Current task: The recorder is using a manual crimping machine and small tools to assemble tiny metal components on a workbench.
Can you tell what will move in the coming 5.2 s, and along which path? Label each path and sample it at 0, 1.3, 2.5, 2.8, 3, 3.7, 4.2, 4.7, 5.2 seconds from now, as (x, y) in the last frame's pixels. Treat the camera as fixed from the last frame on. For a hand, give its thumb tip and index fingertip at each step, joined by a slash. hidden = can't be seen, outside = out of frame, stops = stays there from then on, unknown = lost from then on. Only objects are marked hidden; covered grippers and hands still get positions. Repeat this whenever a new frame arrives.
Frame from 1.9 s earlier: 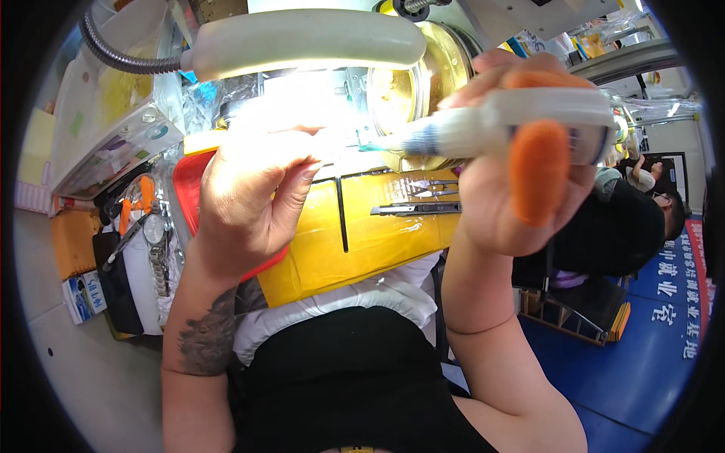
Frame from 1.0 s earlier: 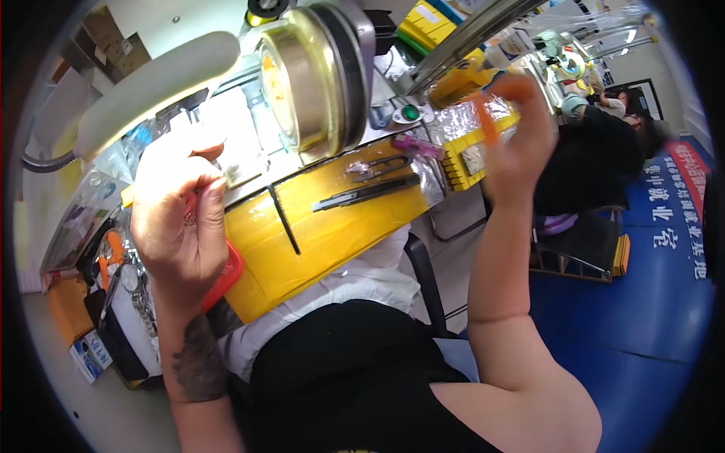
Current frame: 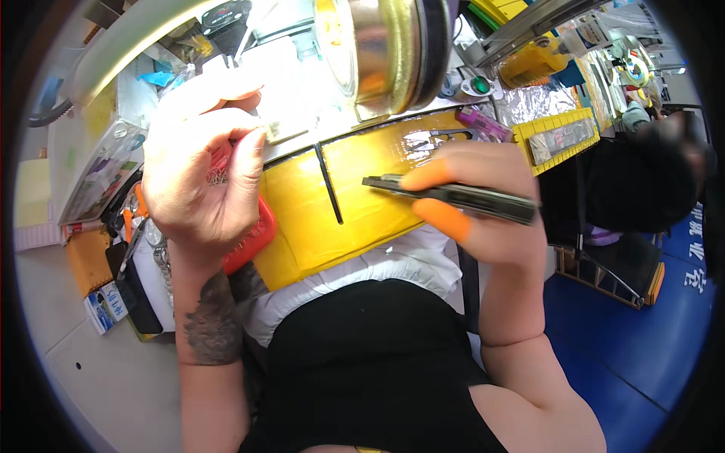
black and silver utility knife: (451, 197) (404, 216) (436, 175) (422, 164) stops
tiny metal pin component: (264, 120) (263, 120) (276, 135) (263, 133) (257, 101) hidden hidden hidden hidden
left hand: (253, 129)/(250, 118) (248, 133)/(248, 122) (253, 148)/(256, 145) (245, 143)/(245, 142) (249, 112)/(250, 115) (265, 68)/(274, 44) (532, 164)/(569, 103) (527, 129)/(565, 77) (573, 139)/(638, 87)
right hand: (425, 222)/(425, 182) (352, 183)/(355, 155) (469, 179)/(467, 157) (478, 163)/(489, 143) (462, 87)/(467, 75) (373, 55)/(355, 40) (648, 218)/(654, 201) (706, 171)/(702, 166) unknown

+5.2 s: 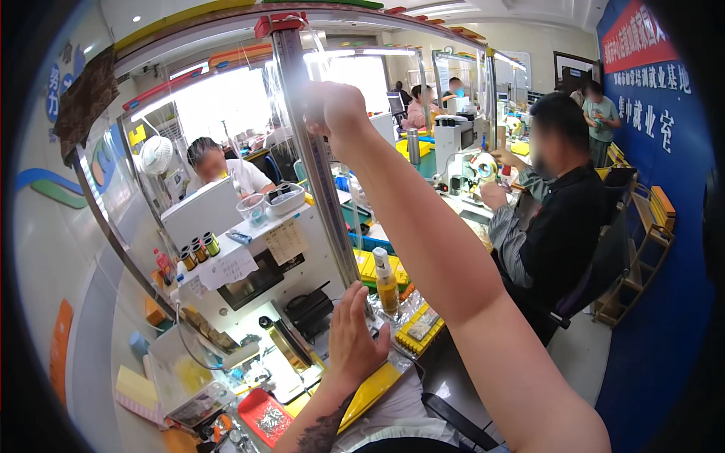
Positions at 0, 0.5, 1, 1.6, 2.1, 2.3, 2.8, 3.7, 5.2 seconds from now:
left hand: (386, 326)/(366, 289) (390, 329)/(376, 293) (377, 333)/(373, 303) (380, 343)/(375, 317) (434, 408)/(446, 385) (436, 415)/(452, 399) (452, 319)/(457, 292) (427, 375)/(426, 363) (230, 380)/(231, 383)
right hand: (319, 96)/(301, 94) (326, 88)/(311, 89) (293, 92)/(300, 99) (285, 96)/(285, 106) (473, 237)/(476, 241) (508, 283)/(508, 286) (463, 304)/(465, 302) (447, 312)/(449, 305) (331, 400)/(332, 394)

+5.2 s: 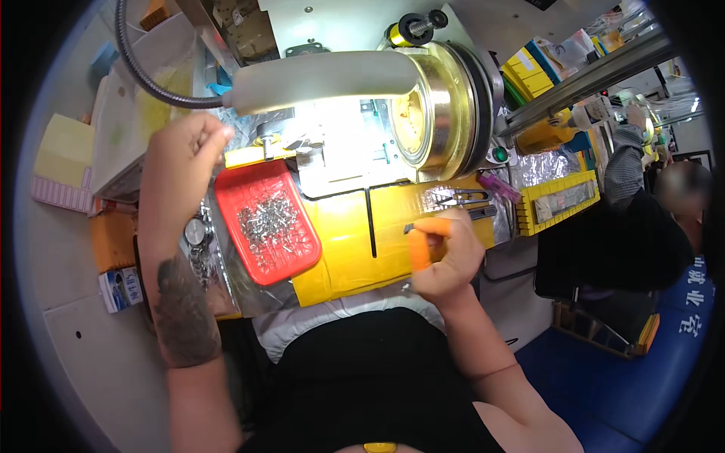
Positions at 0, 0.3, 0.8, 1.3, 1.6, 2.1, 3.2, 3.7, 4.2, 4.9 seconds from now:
tiny metal pin component: hidden hidden hidden (251, 215) (252, 216) (241, 216) (248, 232) (315, 121) (311, 114) (306, 131)
left hand: (224, 121)/(222, 129) (222, 177)/(220, 184) (255, 234)/(251, 219) (246, 218)/(242, 218) (244, 215)/(242, 217) (233, 216)/(230, 222) (239, 229)/(235, 229) (292, 131)/(293, 116) (288, 126)/(292, 110) (273, 156)/(294, 129)
right hand: (400, 236)/(411, 229) (416, 230)/(426, 229) (421, 226)/(428, 222) (376, 250)/(380, 245) (279, 237)/(281, 223) (267, 226)/(271, 215) (263, 245)/(269, 237) (330, 136)/(331, 140) (330, 127)/(323, 116) (334, 120)/(330, 123)

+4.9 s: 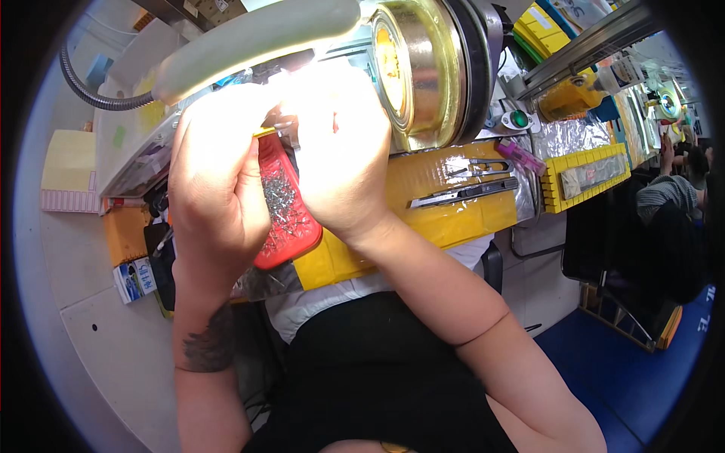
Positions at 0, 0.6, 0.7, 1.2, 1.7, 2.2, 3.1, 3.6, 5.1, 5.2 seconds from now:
left hand: (249, 138)/(265, 107) (270, 148)/(271, 87) (274, 147)/(273, 81) (252, 111)/(256, 86) (230, 95)/(275, 61) (409, 307)/(385, 261) (516, 220)/(512, 228) (370, 275)/(367, 277) (350, 103)/(343, 69) (352, 103)/(341, 83)
right hand: (307, 92)/(305, 95) (294, 108)/(297, 103) (294, 109)/(295, 106) (308, 135)/(306, 120) (610, 75)/(615, 65) (608, 117)/(606, 116) (643, 262)/(632, 178) (590, 265)/(584, 261) (421, 78)/(398, 70) (416, 73)/(398, 68)

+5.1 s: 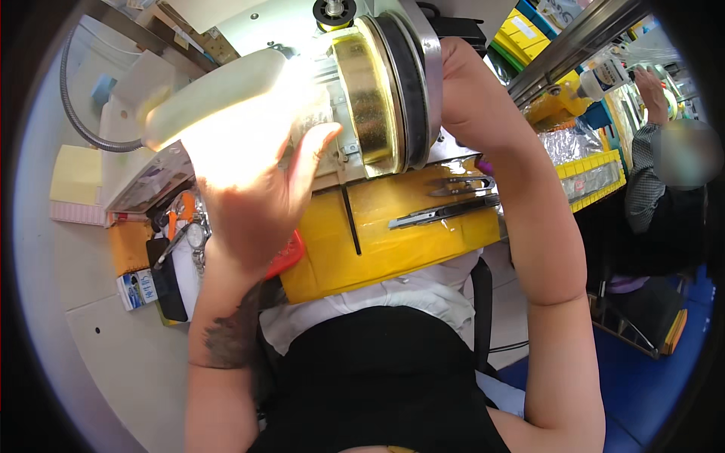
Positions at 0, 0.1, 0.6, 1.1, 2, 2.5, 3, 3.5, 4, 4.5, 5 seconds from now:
left hand: (323, 130)/(313, 99) (326, 129)/(313, 112) (204, 149)/(202, 169) (228, 164)/(240, 143) (219, 161)/(231, 145) (229, 113)/(237, 92) (255, 165)/(253, 141) (254, 185)/(242, 172) (233, 122)/(240, 115) (254, 118)/(279, 85) (292, 197)/(273, 186)
right hand: (389, 101)/(368, 94) (386, 97)/(369, 92) (433, 83)/(436, 76) (543, 80)/(546, 80) (558, 117)/(548, 108) (648, 232)/(652, 221) (300, 188)/(290, 176) (298, 129)/(300, 138) (290, 108)/(292, 90) (292, 135)/(288, 113) (361, 241)/(345, 226)

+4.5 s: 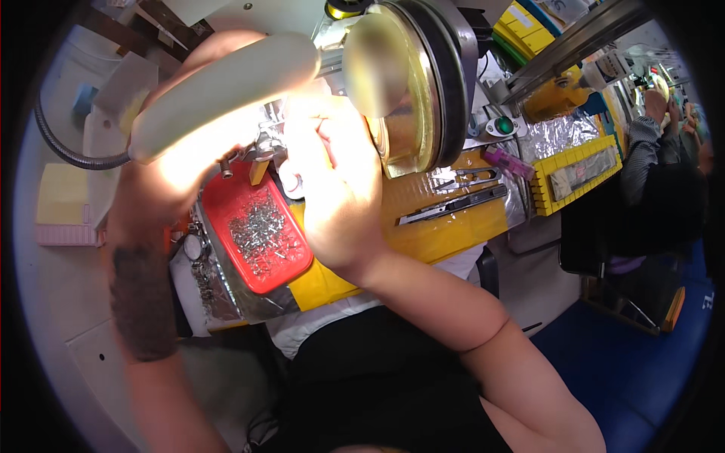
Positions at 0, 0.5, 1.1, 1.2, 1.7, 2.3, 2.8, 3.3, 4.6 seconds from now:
metal thread snips: (467, 179) (467, 179) (467, 179) (467, 179) (467, 179) (467, 179) (467, 179) (467, 179) (497, 143)
left hand: (248, 125)/(272, 85) (294, 207)/(272, 196) (285, 196)/(277, 185) (283, 194)/(279, 183) (275, 197)/(273, 189) (278, 200)/(272, 194) (278, 200)/(273, 192) (273, 203)/(266, 197) (213, 157)/(209, 161)
right hand: (289, 139)/(283, 115) (368, 245)/(350, 231) (332, 184)/(315, 169) (327, 183)/(314, 166) (330, 205)/(318, 178) (352, 232)/(333, 221) (349, 227)/(325, 212) (375, 257)/(370, 220) (503, 157)/(512, 157)

